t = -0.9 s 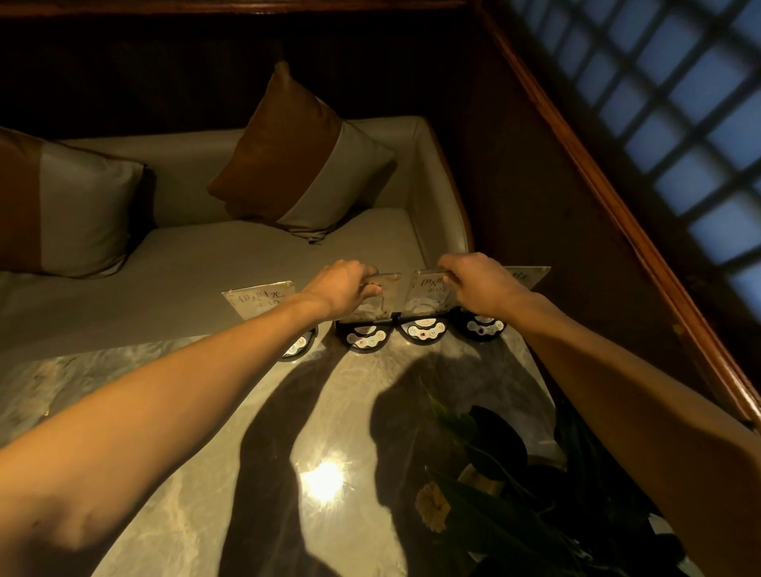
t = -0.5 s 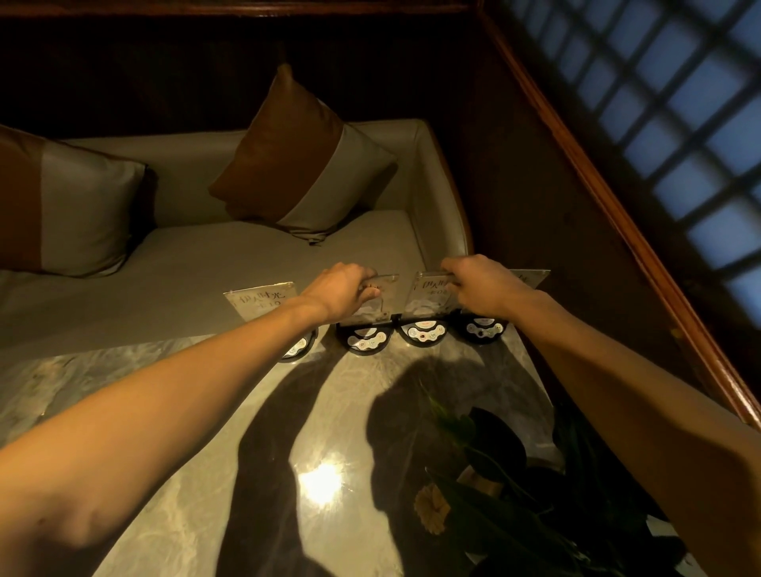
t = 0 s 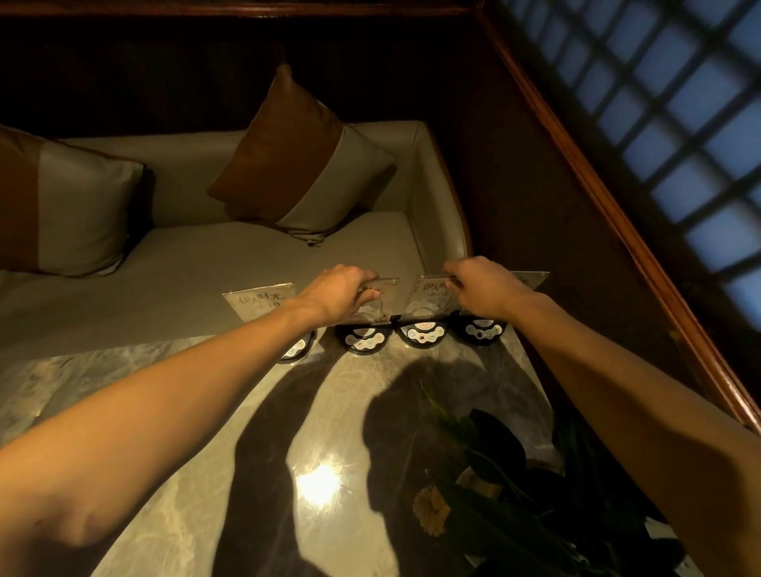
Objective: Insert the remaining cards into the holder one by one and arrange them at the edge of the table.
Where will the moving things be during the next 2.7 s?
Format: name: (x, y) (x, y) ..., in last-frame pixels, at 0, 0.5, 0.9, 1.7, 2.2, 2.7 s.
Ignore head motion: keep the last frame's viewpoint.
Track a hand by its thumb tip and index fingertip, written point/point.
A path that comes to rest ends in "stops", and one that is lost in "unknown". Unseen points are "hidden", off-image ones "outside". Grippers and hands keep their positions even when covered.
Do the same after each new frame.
clear card holder with black base: (276, 318) (276, 318) (262, 329) (279, 326) stops
clear card holder with black base: (428, 310) (419, 322) stops
left hand: (379, 294)/(374, 291) (340, 313)/(341, 265) (268, 301)/(272, 296) (291, 295)/(300, 289) (286, 299)/(298, 293) (293, 296)/(301, 297)
right hand: (448, 285)/(444, 286) (443, 291)/(440, 264) (378, 286)/(367, 274) (375, 292)/(366, 285) stops

